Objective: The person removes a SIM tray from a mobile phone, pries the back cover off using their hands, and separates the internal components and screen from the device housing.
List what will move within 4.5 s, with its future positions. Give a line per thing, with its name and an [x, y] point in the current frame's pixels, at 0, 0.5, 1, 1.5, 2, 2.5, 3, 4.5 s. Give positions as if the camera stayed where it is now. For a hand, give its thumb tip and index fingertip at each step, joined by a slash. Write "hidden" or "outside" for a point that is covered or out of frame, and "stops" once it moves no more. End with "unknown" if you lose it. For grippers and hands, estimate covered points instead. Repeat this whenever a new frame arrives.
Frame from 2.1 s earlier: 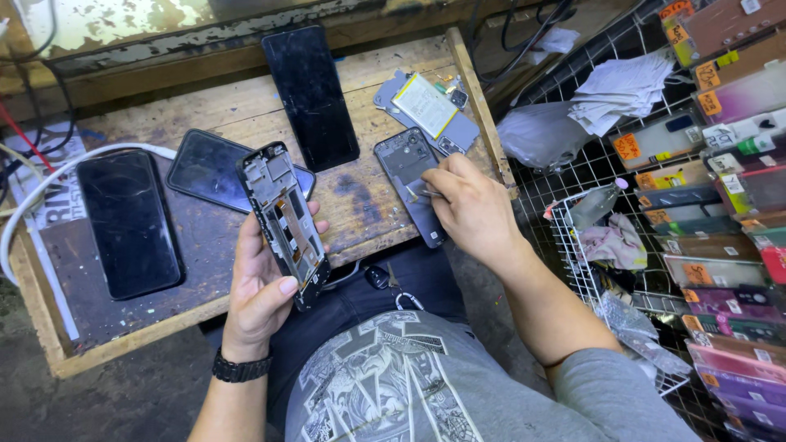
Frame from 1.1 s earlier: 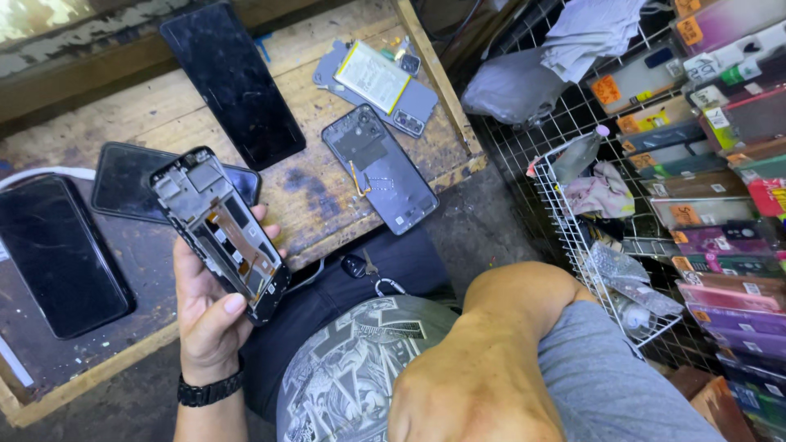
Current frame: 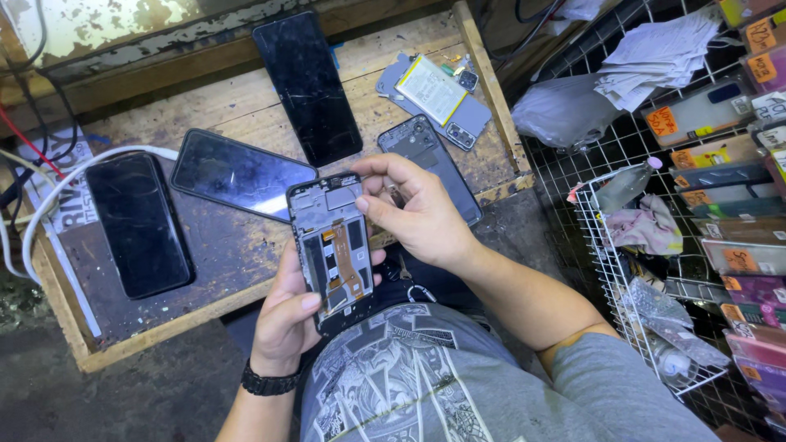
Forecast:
opened phone body with orange ribbon cable: [333, 249] [329, 253] [327, 261] [329, 264] [332, 267] [333, 269] [335, 269] [329, 264]
metal tweezers: [397, 196] hidden hidden hidden [374, 232] [367, 238] [371, 237] [394, 230]
left hand: [317, 295]/[327, 217] [321, 252]/[326, 225] [314, 243]/[322, 228] [329, 250]/[320, 227] [332, 250]/[330, 231] [334, 249]/[330, 233] [334, 248]/[332, 232] [326, 244]/[328, 229]
right hand: [364, 203]/[354, 173] [349, 232]/[347, 179] [324, 236]/[318, 178] [329, 236]/[323, 181] [351, 227]/[352, 219] [347, 225]/[353, 221] [353, 227]/[358, 223] [362, 236]/[368, 235]

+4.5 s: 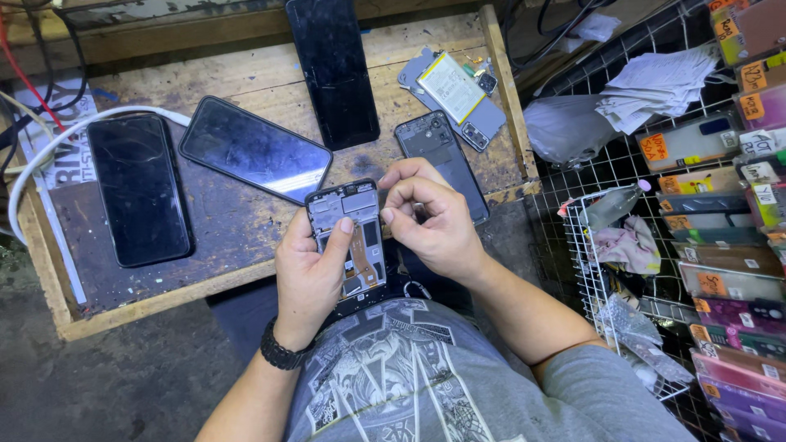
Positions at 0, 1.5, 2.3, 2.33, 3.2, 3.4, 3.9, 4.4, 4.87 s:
opened phone body with orange ribbon cable: [349, 241] [342, 227] [343, 229] [342, 228] [345, 228] [346, 226] [350, 220] [350, 223] [344, 209]
small orange flex cable: [420, 175] [420, 175] [420, 175] [420, 175] [420, 175] [420, 175] [423, 172] [398, 203] [372, 235]
metal tweezers: [418, 212] hidden hidden hidden [460, 178] [487, 180] [439, 197] [467, 193] [434, 217]
left hand: [348, 220]/[350, 206] [336, 221]/[330, 189] [337, 221]/[330, 188] [337, 221]/[330, 189] [336, 220]/[327, 185] [337, 220]/[326, 187] [340, 220]/[331, 180] [339, 222]/[330, 181] [337, 222]/[321, 176]
right hand: [386, 216]/[391, 215] [376, 266]/[364, 254] [375, 266]/[367, 254] [375, 266]/[367, 255] [457, 177]/[461, 162] [472, 177]/[482, 157] [427, 201]/[433, 185] [445, 178]/[448, 175] [391, 203]/[386, 203]

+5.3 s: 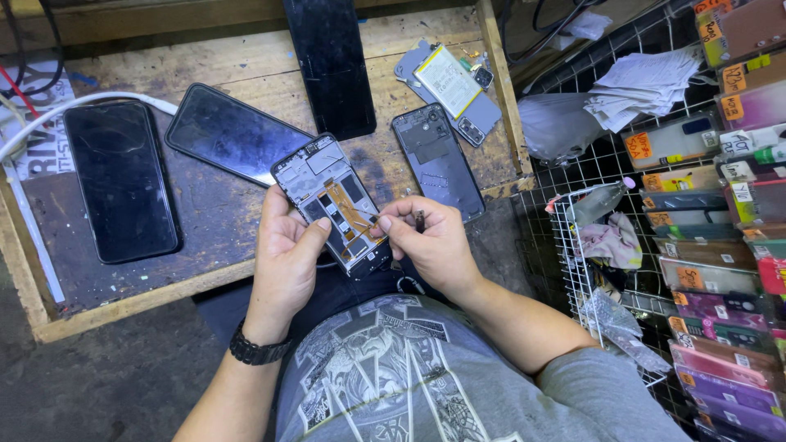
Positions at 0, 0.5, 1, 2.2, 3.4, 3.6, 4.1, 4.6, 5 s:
thin white antenna wire: [436, 180] [436, 180] [436, 180] [436, 180] [436, 180] [436, 180] [427, 179] [331, 211] hidden
metal tweezers: [419, 225] [427, 225] [428, 224] [426, 231] [473, 172] [466, 176] [446, 186] [356, 218] [411, 196]
right hand: [376, 210]/[369, 208] [385, 209]/[378, 209] [391, 214]/[386, 214] [394, 227]/[387, 224] [457, 175]/[467, 156] [460, 172]/[466, 152] [433, 183]/[437, 175] [341, 213]/[341, 201] [439, 159]/[447, 147]

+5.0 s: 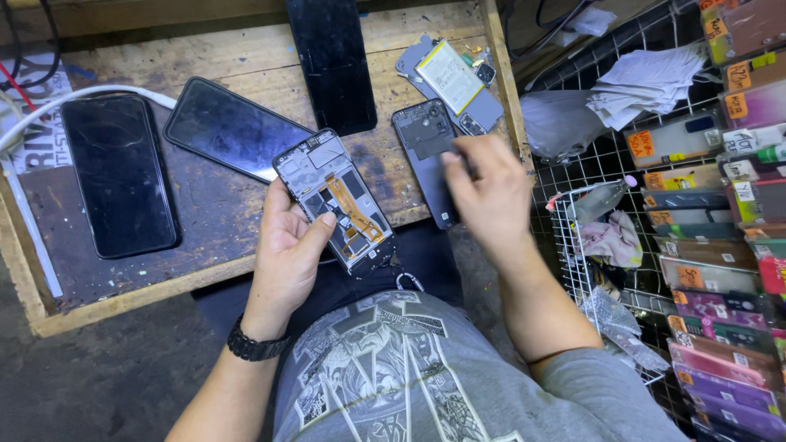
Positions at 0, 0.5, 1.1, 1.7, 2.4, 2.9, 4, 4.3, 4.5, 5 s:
opened phone body with orange ribbon cable: [334, 201] [337, 205] [371, 202] [364, 201] [357, 209] [360, 209] [368, 213] stops
dark phone back cover: [434, 163] [425, 171] [422, 174] [397, 181] [380, 199] [395, 188] [422, 176] [440, 174] [447, 171] [432, 165]
black inner plate with camera lenses: [424, 130] [408, 135] [398, 139] hidden hidden [349, 175] [353, 177] stops
metal tweezers: [416, 192] [469, 172] [471, 196] [433, 206] [407, 228] [424, 222] [445, 216] [456, 212] hidden hidden
left hand: [334, 214]/[312, 160] [328, 215]/[310, 162] [362, 209]/[346, 158] [360, 203]/[347, 157] [359, 206]/[341, 153] [368, 206]/[351, 168] [352, 193]/[347, 170] [353, 194]/[348, 170] stops
right hand: [444, 155]/[453, 143] [455, 176]/[453, 158] [443, 193]/[441, 166] [399, 213]/[387, 174] [376, 246]/[383, 173] [390, 232]/[383, 161] [418, 230]/[420, 164] [434, 222]/[441, 162] [452, 194]/[440, 152] [461, 161]/[461, 136]

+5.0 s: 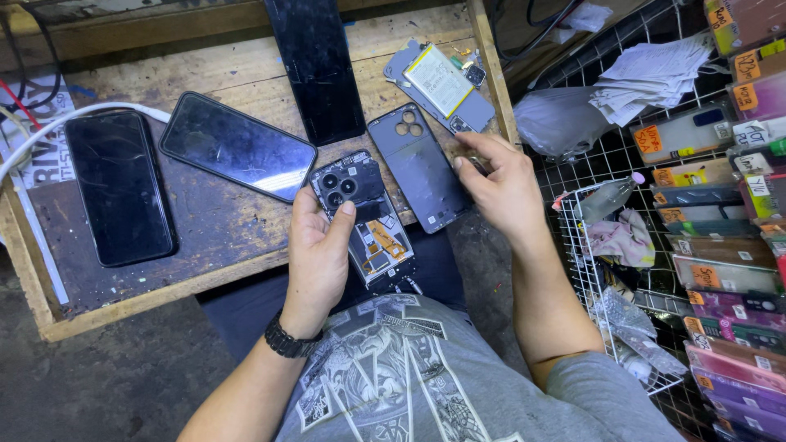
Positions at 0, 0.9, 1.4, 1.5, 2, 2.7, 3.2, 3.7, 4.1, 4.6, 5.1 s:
opened phone body with orange ribbon cable: [362, 220] [368, 231] [370, 232] [370, 235] [372, 239] [368, 245] [369, 246] [364, 244] [359, 242] [352, 233] [346, 215]
dark phone back cover: [422, 168] [414, 149] [414, 149] [414, 149] [414, 149] [414, 149] [414, 149] [414, 149] [414, 149] [414, 149] [400, 156]
black inner plate with camera lenses: [349, 185] [357, 193] [358, 195] [358, 197] [364, 200] [358, 208] [355, 214] [347, 207] [345, 203] [334, 198] [318, 182]
metal tweezers: hidden [410, 201] [415, 185] [416, 182] [415, 177] [412, 180] [410, 183] [411, 191] [408, 186] hidden hidden
left hand: [349, 204]/[343, 176] [333, 199]/[355, 191] [333, 201]/[356, 197] [334, 201]/[357, 197] [346, 204]/[363, 198] [351, 208]/[350, 197] [357, 212]/[348, 201] [348, 202]/[345, 197] [317, 201]/[333, 212] [304, 205]/[315, 200] [304, 199]/[306, 191]
right hand: [455, 163]/[455, 138] [385, 201]/[381, 159] [386, 192]/[384, 158] [383, 186]/[377, 164] [382, 184]/[383, 180] [378, 188]/[375, 187] [382, 191]/[374, 191] [377, 197]/[370, 185] [372, 195]/[375, 192] [428, 171]/[432, 153] [449, 173]/[455, 166]

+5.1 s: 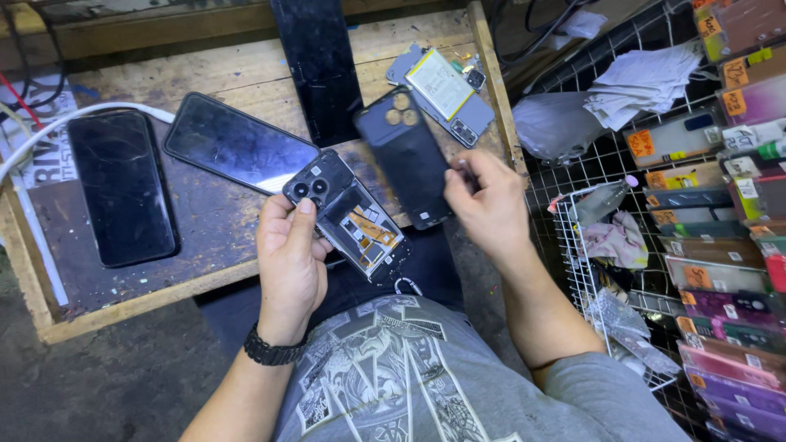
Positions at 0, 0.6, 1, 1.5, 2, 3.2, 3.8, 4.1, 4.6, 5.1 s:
opened phone body with orange ribbon cable: [348, 216] [344, 226] [347, 221] [356, 221] [357, 220] [361, 193] [373, 204] [375, 212] [380, 206] [378, 193]
dark phone back cover: [407, 157] [357, 200] [351, 206] [350, 217] [348, 218] [348, 187] [374, 193] [379, 199] [386, 191] [387, 175]
left hand: [306, 199]/[308, 191] [318, 196]/[317, 183] [323, 194]/[324, 183] [338, 208]/[330, 169] [350, 217]/[319, 150] [386, 208]/[351, 173] [345, 205]/[332, 191] [351, 218]/[335, 206] [357, 214]/[347, 196] [353, 208]/[332, 171]
right hand: [451, 175]/[457, 168] [370, 256]/[375, 210] [372, 257]/[374, 182] [382, 267]/[364, 193] [383, 265]/[362, 190] [383, 200]/[393, 169] [406, 199]/[405, 168] [409, 204]/[404, 180] [418, 190]/[414, 167] [410, 180]/[425, 170]

